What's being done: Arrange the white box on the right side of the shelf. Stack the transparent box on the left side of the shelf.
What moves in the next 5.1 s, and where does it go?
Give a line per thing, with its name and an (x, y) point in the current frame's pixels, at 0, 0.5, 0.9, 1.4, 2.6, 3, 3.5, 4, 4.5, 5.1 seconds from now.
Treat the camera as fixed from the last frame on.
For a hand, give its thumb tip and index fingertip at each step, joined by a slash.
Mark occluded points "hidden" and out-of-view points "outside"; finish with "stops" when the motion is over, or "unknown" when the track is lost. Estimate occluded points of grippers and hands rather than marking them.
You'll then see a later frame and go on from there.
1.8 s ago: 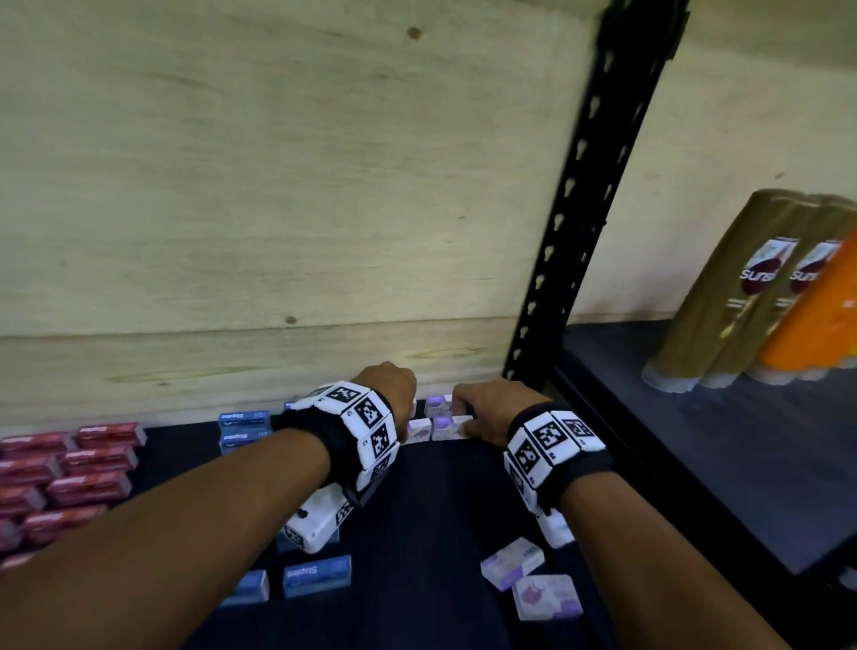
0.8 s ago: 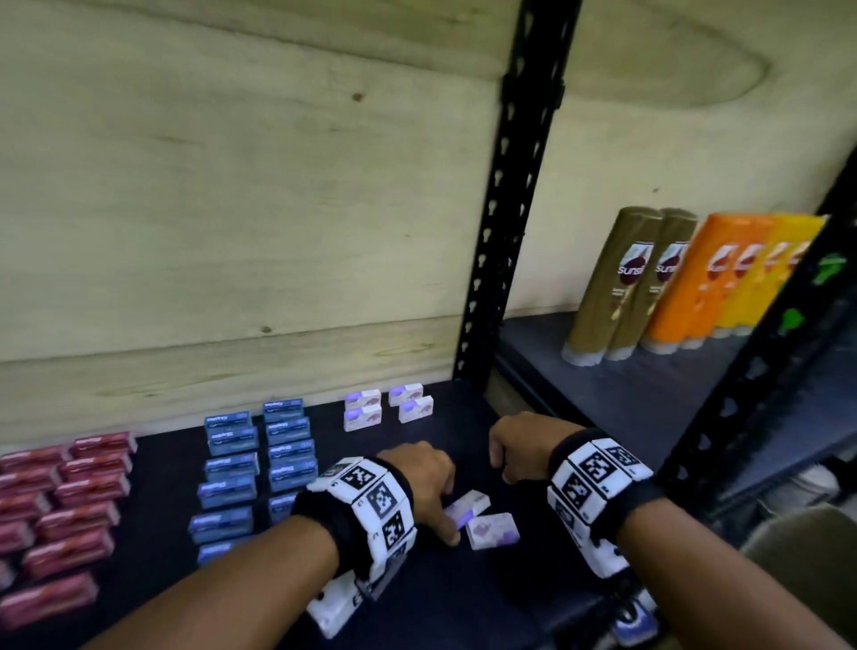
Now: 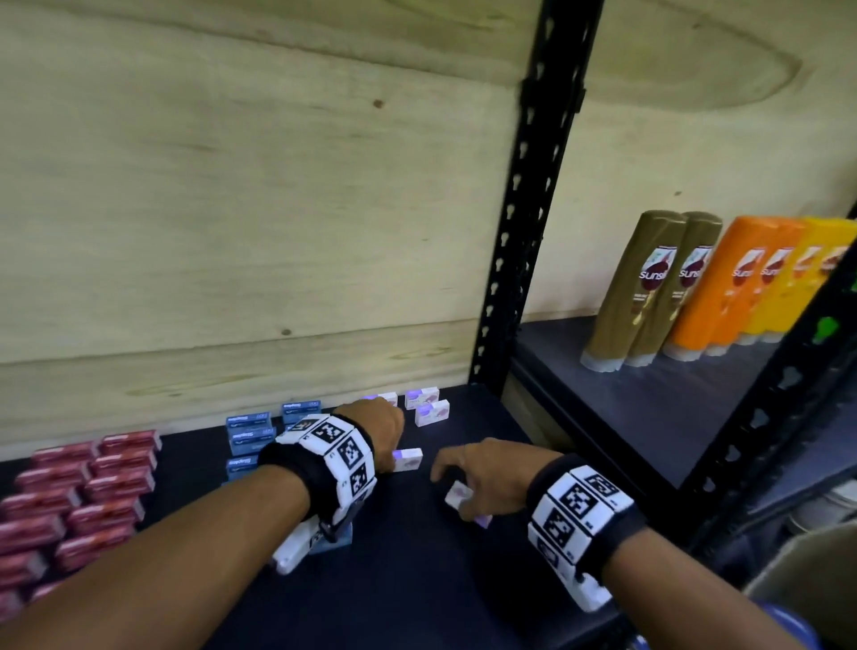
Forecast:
small white and purple box: (406, 460) (402, 444) (402, 443) (403, 436) stops
small white and purple box: (465, 501) (447, 440) (446, 435) (439, 424) (426, 440) (426, 440) hidden hidden hidden hidden
left hand: (391, 460)/(387, 445) (387, 441)/(377, 430) (384, 440)/(375, 433) (386, 430)/(376, 428) (223, 455)/(216, 436) outside outside outside outside outside
right hand: (461, 506)/(439, 483) (459, 438)/(459, 431) (456, 436)/(450, 423) (447, 425)/(446, 414) (345, 427)/(350, 413) outside outside outside outside outside

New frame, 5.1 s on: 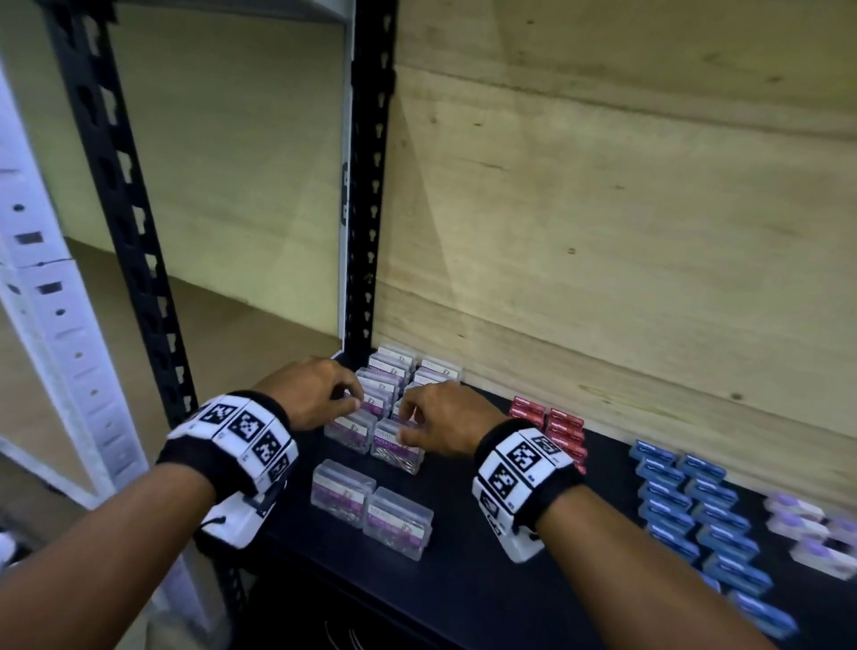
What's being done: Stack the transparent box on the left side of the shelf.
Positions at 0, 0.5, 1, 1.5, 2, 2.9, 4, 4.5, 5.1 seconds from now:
transparent box with purple label: (349, 429) (353, 438) (360, 469) (359, 470) (358, 465) (358, 465) (355, 474) stops
transparent box with purple label: (398, 446) (399, 456) (410, 493) stops
transparent box with purple label: (374, 399) (374, 399) (374, 399) (374, 399) (377, 407) (374, 438) (368, 452) (370, 459) (364, 454)
transparent box with purple label: (407, 409) (407, 409) (407, 409) (407, 409) (413, 424) (416, 457) (421, 472) stops
left hand: (362, 401)/(364, 400) (361, 423)/(364, 422) (365, 459)/(372, 459) (369, 458)/(373, 461) (378, 406)/(381, 401) (376, 431)/(387, 430) (346, 510)/(381, 450) (335, 520)/(392, 446) (366, 474)/(390, 405)
right hand: (398, 436)/(403, 420) (406, 456)/(404, 440) (418, 493)/(414, 477) (419, 501)/(415, 485) (422, 429)/(423, 416) (421, 465)/(421, 448) (414, 517)/(415, 449) (403, 558)/(411, 466) (399, 505)/(421, 428)

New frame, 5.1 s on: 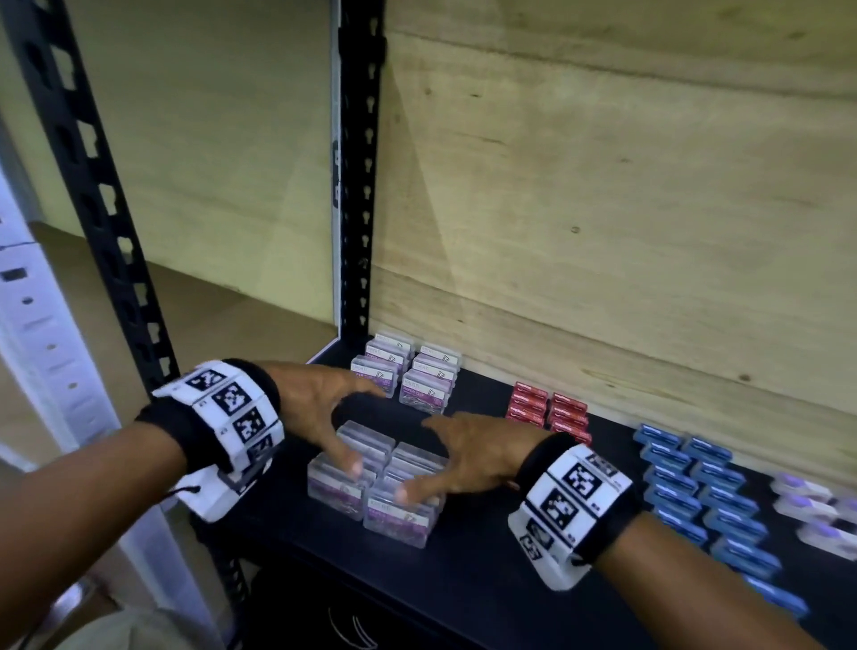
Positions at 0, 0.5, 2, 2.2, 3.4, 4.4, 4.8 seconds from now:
transparent box with purple label: (374, 375) (374, 375) (373, 429) stops
transparent box with purple label: (423, 391) (421, 392) (428, 450) stops
transparent box with purple label: (384, 355) (384, 355) (384, 355) (387, 358) (392, 391) (384, 412) (384, 412)
transparent box with purple label: (433, 370) (433, 370) (433, 370) (428, 371) (430, 408) (436, 432) (436, 432)
left hand: (364, 466)/(388, 393) (378, 359)/(385, 355) (389, 401)/(389, 395) (390, 365)/(392, 357) (385, 375)/(407, 376) (399, 378)/(405, 375) (405, 345)/(413, 334)
right hand: (399, 496)/(421, 417) (426, 390)/(425, 372) (430, 420)/(430, 413) (437, 376)/(437, 364) (435, 407)/(426, 391) (446, 396)/(442, 389) (445, 359)/(444, 341)

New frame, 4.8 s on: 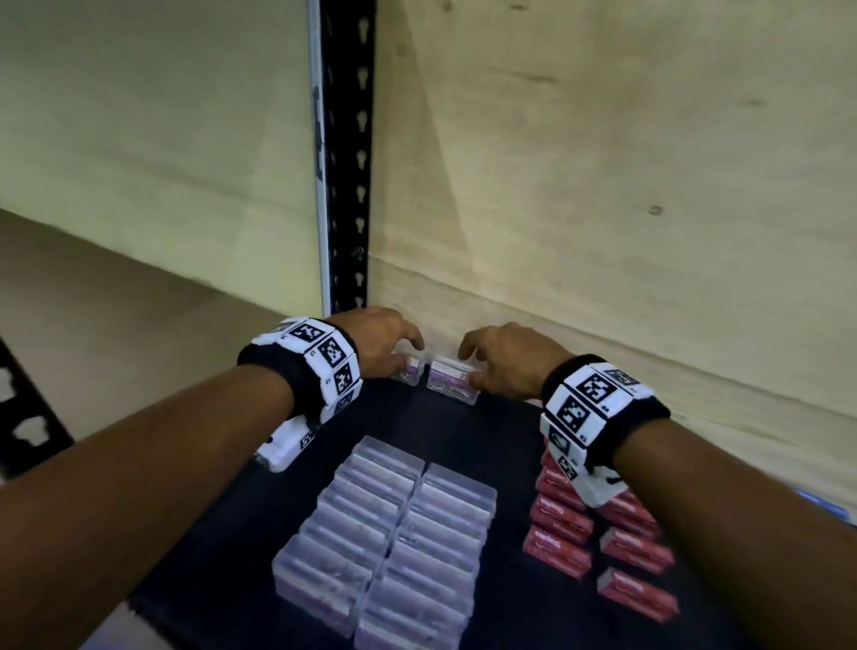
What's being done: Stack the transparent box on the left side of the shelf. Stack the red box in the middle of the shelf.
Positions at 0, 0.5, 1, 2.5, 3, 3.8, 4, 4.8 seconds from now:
transparent box with purple label: (408, 369) (407, 378) (398, 436) stops
transparent box with purple label: (453, 379) (451, 394) (459, 455) (476, 486) stops
red staples box: (556, 552) (556, 552) (556, 552) (598, 583) outside outside stops
red staples box: (637, 595) (637, 595) (637, 595) (648, 623) outside outside outside outside
left hand: (412, 363)/(422, 346) (410, 371)/(428, 358) (401, 411)/(426, 420) (592, 563)/(596, 556) outside outside outside (616, 546)/(630, 532)
right hand: (464, 381)/(461, 355) (461, 394)/(457, 376) (471, 453)/(462, 438) outside/(700, 648) outside outside outside (690, 584)/(681, 554)

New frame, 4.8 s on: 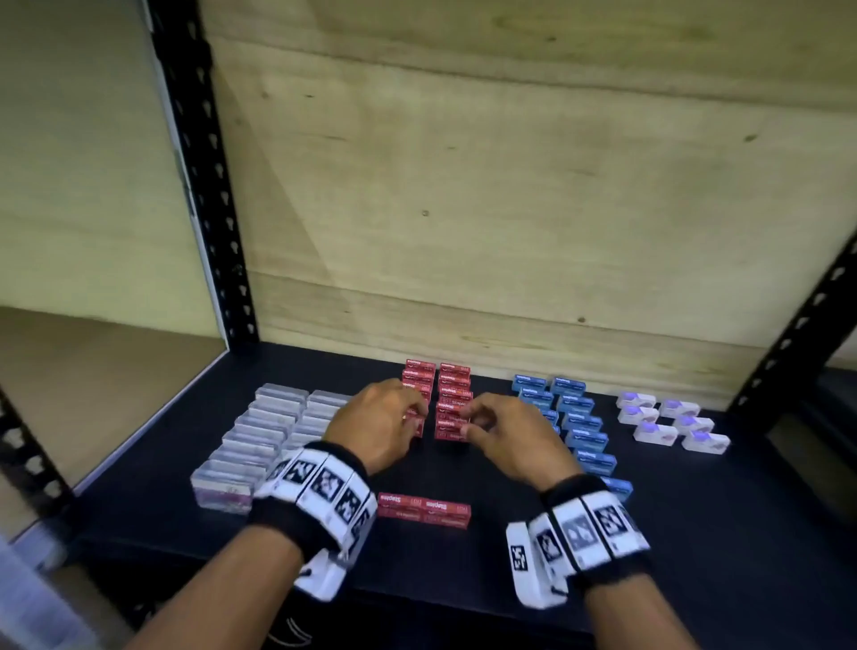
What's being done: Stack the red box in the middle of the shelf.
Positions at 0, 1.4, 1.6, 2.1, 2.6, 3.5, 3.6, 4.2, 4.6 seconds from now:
red staples box: (415, 425) (389, 493) (394, 495) (416, 498) (415, 497) (407, 495) stops
red staples box: (451, 429) (464, 501) (464, 501) (449, 503) stops
red staples box: (410, 408) (410, 408) (410, 408) (410, 408) (410, 408) (419, 409) (421, 408) (400, 472) (391, 484)
red staples box: (451, 409) (451, 409) (451, 409) (451, 409) (451, 409) (451, 414) (452, 414) (458, 478) (464, 491)
left hand: (418, 415)/(429, 407) (365, 505)/(392, 485) (381, 526)/(401, 486) (407, 516)/(422, 491) (409, 527)/(421, 488) (396, 400)/(398, 392) (396, 399)/(399, 391) (379, 451)/(387, 451) (373, 481)/(384, 475)
right hand: (461, 425)/(459, 413) (476, 521)/(475, 499) (461, 533)/(455, 492) (451, 528)/(440, 495) (441, 531)/(440, 494) (469, 408)/(468, 401) (470, 408)/(469, 399) (479, 475)/(476, 467) (486, 508)/(484, 490)

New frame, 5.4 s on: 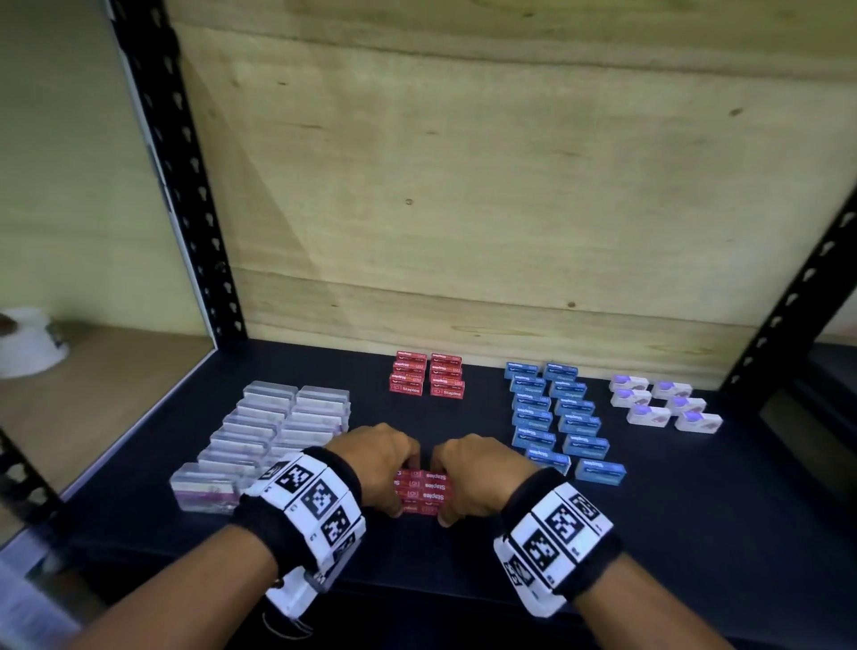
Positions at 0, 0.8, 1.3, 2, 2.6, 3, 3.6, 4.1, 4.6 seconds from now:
red staples box: (406, 385) (414, 384) (411, 387) (399, 430) (396, 465) (398, 466) stops
red staples box: (447, 389) (447, 386) (447, 390) (454, 439) (456, 471) (457, 470) (439, 470) (448, 471) (448, 471)
left hand: (398, 514)/(414, 471) (411, 394)/(408, 373) (391, 372)/(397, 366) (383, 414)/(383, 413) (381, 465)/(389, 456) (375, 519)/(406, 464) (393, 519)/(418, 470) (413, 409)/(414, 378) (392, 368)/(401, 359)
right hand: (445, 524)/(443, 484) (467, 392)/(465, 378) (466, 387)/(466, 377) (472, 438)/(473, 433) (480, 479)/(472, 467) (466, 524)/(451, 473) (453, 526)/(433, 471) (451, 398)/(454, 384) (463, 377)/(463, 365)

